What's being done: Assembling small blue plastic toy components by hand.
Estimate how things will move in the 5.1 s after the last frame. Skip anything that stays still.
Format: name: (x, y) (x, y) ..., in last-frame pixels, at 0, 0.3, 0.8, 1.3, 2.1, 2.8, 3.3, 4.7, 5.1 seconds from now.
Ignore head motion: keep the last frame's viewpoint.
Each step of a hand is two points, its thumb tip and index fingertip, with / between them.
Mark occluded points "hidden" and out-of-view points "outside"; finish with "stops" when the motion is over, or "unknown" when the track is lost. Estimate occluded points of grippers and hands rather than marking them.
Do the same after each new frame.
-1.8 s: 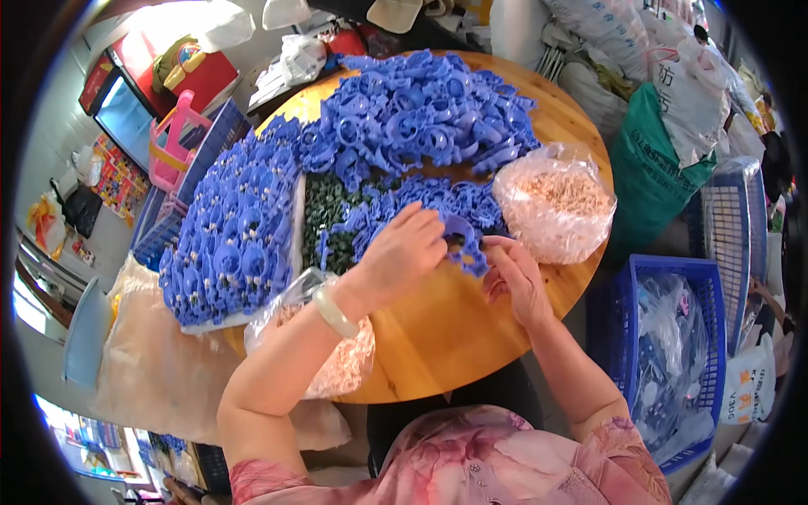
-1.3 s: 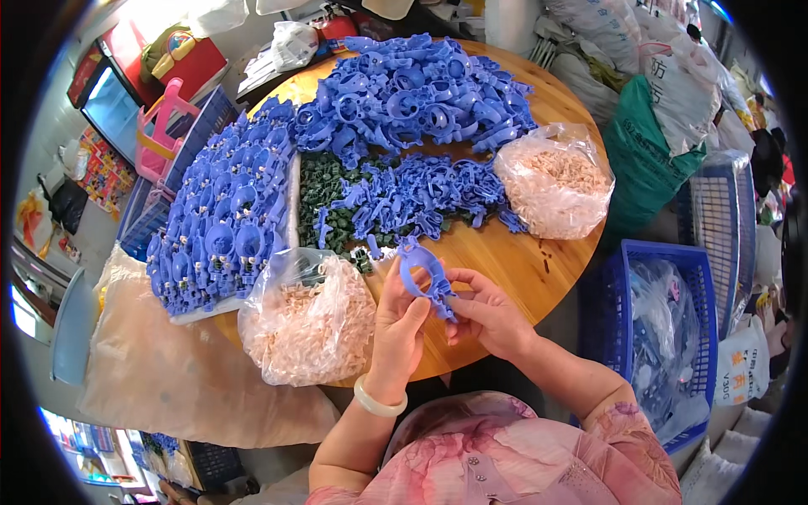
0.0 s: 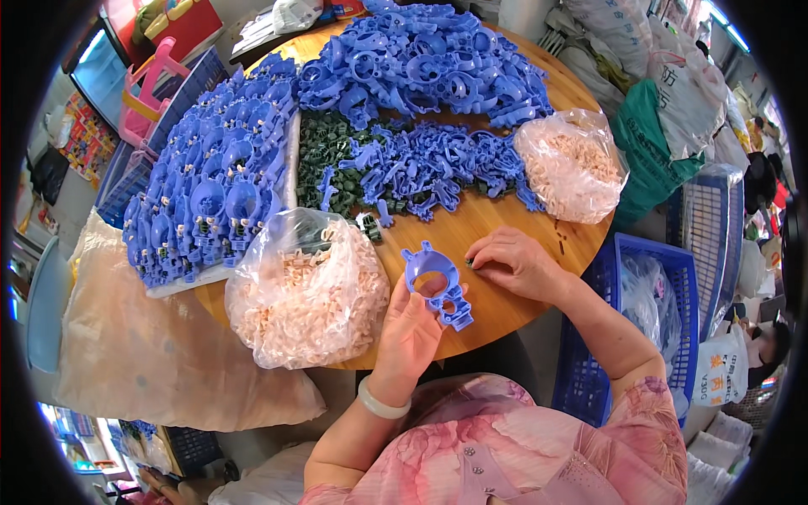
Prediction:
blue ring-shaped toy shell: (438, 285) (436, 285) (441, 288) (442, 289) (454, 300) (449, 310) (454, 310) (427, 308) (428, 309)
small dark green plastic insert: (468, 261) (471, 259) (462, 300) (456, 315) (458, 324) (456, 334) (462, 335) (435, 334) (436, 335)
left hand: (415, 293)/(423, 259) (412, 294)/(421, 260) (421, 302)/(424, 263) (429, 307)/(424, 263) (425, 301)/(446, 268) (426, 315)/(441, 272) (428, 314)/(448, 271) (394, 314)/(415, 272) (394, 314)/(415, 272)
right hand: (483, 271)/(481, 266) (484, 272)/(484, 264) (475, 308)/(476, 300) (470, 324)/(470, 315) (466, 271)/(462, 247) (371, 243)/(364, 238) (346, 233)/(344, 231) (473, 262)/(469, 254) (478, 269)/(478, 263)

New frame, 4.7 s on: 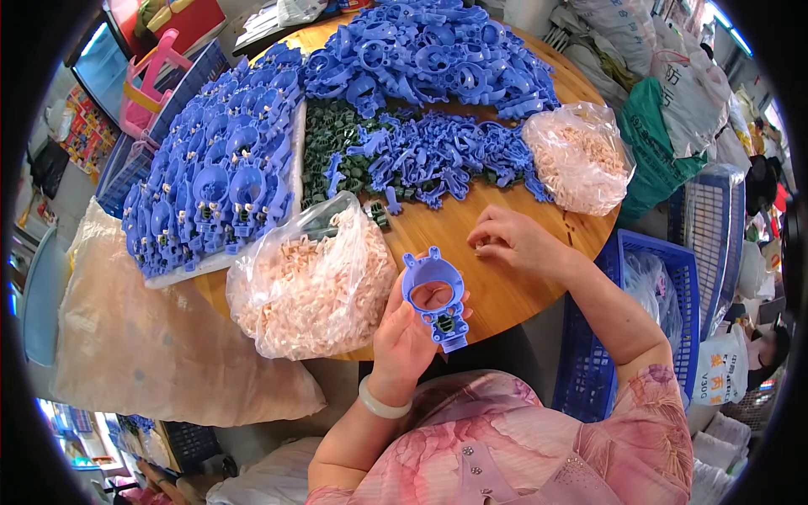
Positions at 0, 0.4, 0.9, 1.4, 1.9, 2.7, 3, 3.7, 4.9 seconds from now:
blue ring-shaped toy shell: (437, 297) (438, 298) (448, 297) (449, 306) (451, 310) (454, 312) (454, 312) (458, 314) (463, 294)
small dark green plastic insert: (446, 323) (446, 324) (472, 316) hidden hidden hidden hidden hidden (458, 321)
small peach plastic peg: hidden (481, 255) (474, 304) (465, 326) (467, 325) (470, 327) (468, 329) (472, 330) (450, 312)
left hand: (404, 302)/(425, 260) (404, 301)/(425, 260) (442, 330)/(421, 257) (455, 343)/(421, 263) (462, 349)/(432, 272) (464, 350)/(433, 274) (465, 353)/(435, 277) (471, 355)/(441, 279) (434, 289)/(455, 263)
right hand: (482, 252)/(478, 244) (488, 259)/(487, 253) (490, 304)/(483, 295) (477, 330)/(477, 322) (480, 331)/(481, 323) (484, 328)/(481, 316) (478, 328)/(480, 323) (481, 334)/(488, 326) (469, 271)/(471, 259)

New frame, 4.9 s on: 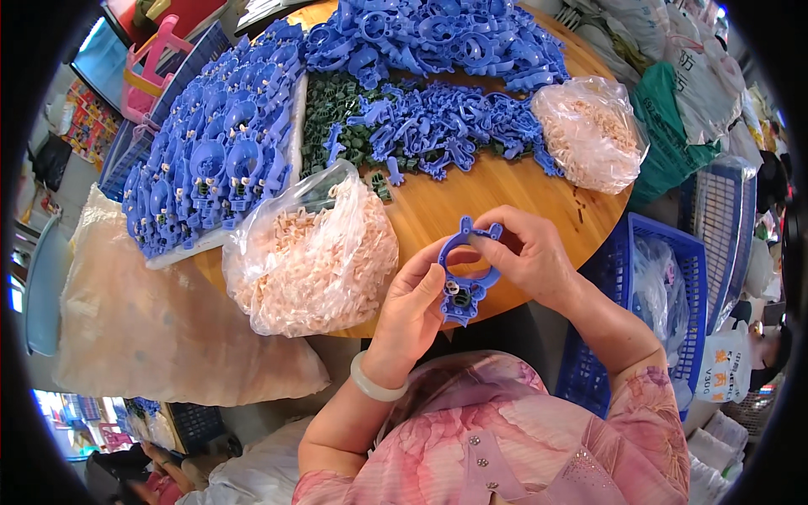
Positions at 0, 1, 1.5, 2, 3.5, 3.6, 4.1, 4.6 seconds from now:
blue ring-shaped toy shell: (466, 269) (485, 268) (484, 268) (488, 281) (474, 255) stops
small dark green plastic insert: (461, 298) (472, 294) (469, 294) (487, 309) (483, 281) stops
small peach plastic peg: (452, 288) (467, 280) (464, 281) (477, 300) (469, 278) stops
small peach plastic peg: hidden hidden hidden hidden (544, 205) (521, 243) (499, 247) (495, 248)
left hand: (435, 263)/(458, 236) (462, 281)/(468, 259) (459, 274)/(463, 253) (462, 268)/(494, 247) (445, 252)/(474, 226) (439, 252)/(466, 225) (440, 257)/(462, 226) (439, 259)/(462, 226)
right hand: (473, 244)/(476, 232) (502, 245)/(508, 239) (502, 245)/(506, 241) (495, 258)/(489, 240) (552, 208)/(541, 191) (530, 234)/(520, 230) (514, 248)/(503, 239) (505, 254)/(494, 245)

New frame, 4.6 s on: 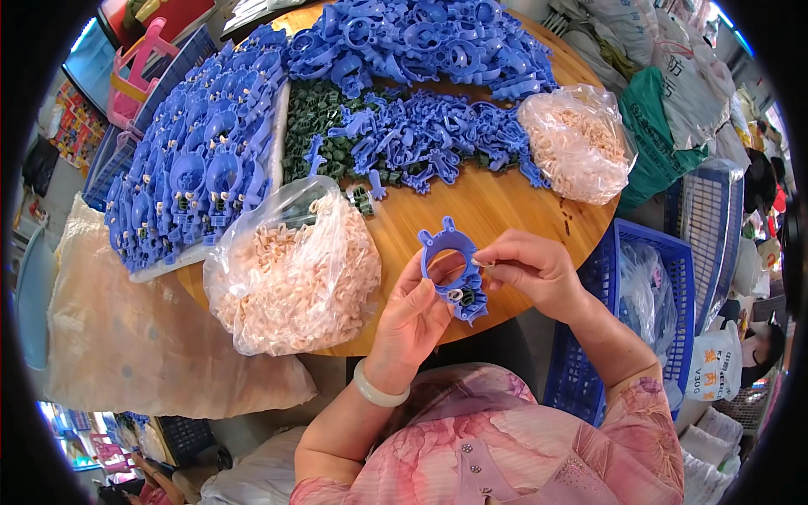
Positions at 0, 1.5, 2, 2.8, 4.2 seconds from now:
blue ring-shaped toy shell: (453, 270) (455, 280) (466, 293) (475, 271) (463, 268)
small dark green plastic insert: (467, 297) hidden (467, 320) hidden (437, 272)
small peach plastic peg: (481, 264) (472, 286) (479, 309) hidden hidden
left hand: (423, 277)/(446, 242) (451, 316)/(437, 237) (430, 279)/(464, 254) (469, 312)/(485, 286) (423, 261)/(429, 239)
right hand: (491, 270)/(479, 261) (478, 292)/(487, 284) (468, 253)/(465, 245) (480, 247)/(478, 245) (537, 195)/(540, 181)

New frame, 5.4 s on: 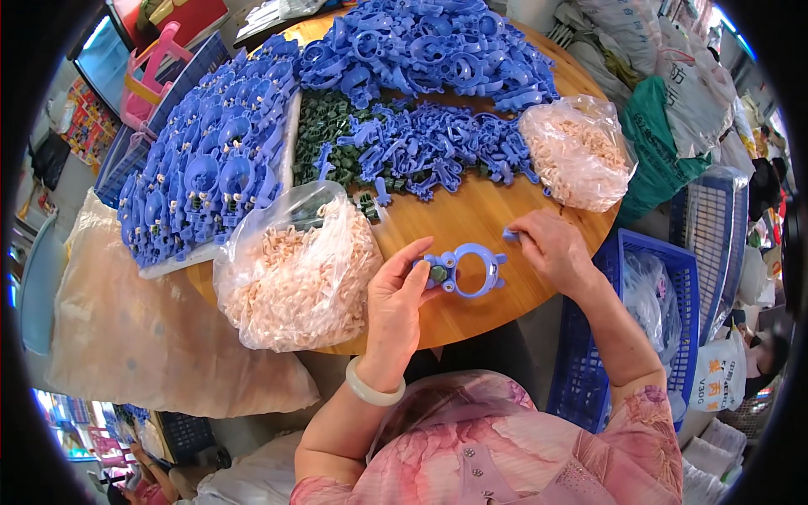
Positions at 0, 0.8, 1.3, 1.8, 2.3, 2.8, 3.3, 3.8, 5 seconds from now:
small dark green plastic insert: (438, 273) (448, 277) (450, 279) (453, 275) (456, 276) (457, 276) (451, 277) (449, 274) (432, 269)
small blue plastic toy arm: (511, 235) (465, 255) (465, 261) (462, 261) (461, 265) (462, 266) (475, 261) (473, 260) (457, 250)
small blue plastic toy arm: hidden hidden hidden hidden hidden hidden hidden (529, 179) (509, 257)
left hand: (421, 262)/(427, 242) (437, 268)/(433, 239) (441, 268)/(437, 241) (441, 262)/(441, 240) (445, 262)/(445, 242) (448, 264)/(449, 243) (440, 265)/(438, 244) (438, 263)/(436, 242) (412, 258)/(417, 240)
right hand: (522, 243)/(517, 230) (493, 274)/(478, 266) (486, 265)/(479, 257) (484, 268)/(476, 251) (485, 272)/(476, 253) (489, 272)/(476, 257) (537, 215)/(534, 205) (547, 196)/(545, 190) (511, 260)/(509, 250)

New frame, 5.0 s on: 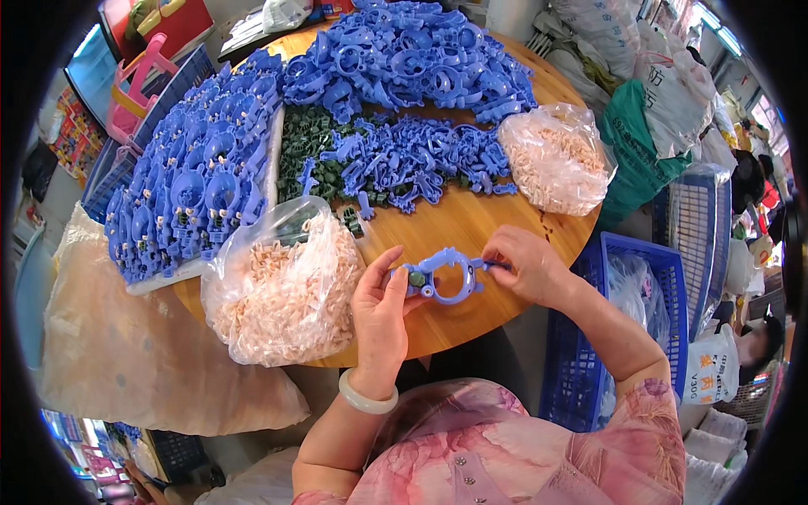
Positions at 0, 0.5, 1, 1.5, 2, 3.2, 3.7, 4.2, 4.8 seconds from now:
small dark green plastic insert: (417, 279) (414, 277) (421, 276) (425, 272) (428, 272) stops
small blue plastic toy arm: (441, 259) (437, 256) (442, 257) (445, 255) (449, 254) stops
small blue plastic toy arm: (492, 264) (500, 254) (477, 280) (442, 283) (441, 287) (449, 285) (448, 286) (450, 285) (455, 284)
left hand: (397, 269)/(401, 251) (397, 268)/(400, 248) (402, 266)/(403, 248) (409, 263)/(407, 245) (413, 261)/(411, 245) (423, 259)/(417, 244) stops
right hand: (494, 267)/(492, 257) (500, 265)/(500, 249) (491, 292)/(472, 271) (464, 295)/(443, 273) (473, 301)/(443, 280) (458, 293)/(456, 280) (457, 293)/(454, 282) (460, 296)/(458, 282) (471, 287)/(472, 273)

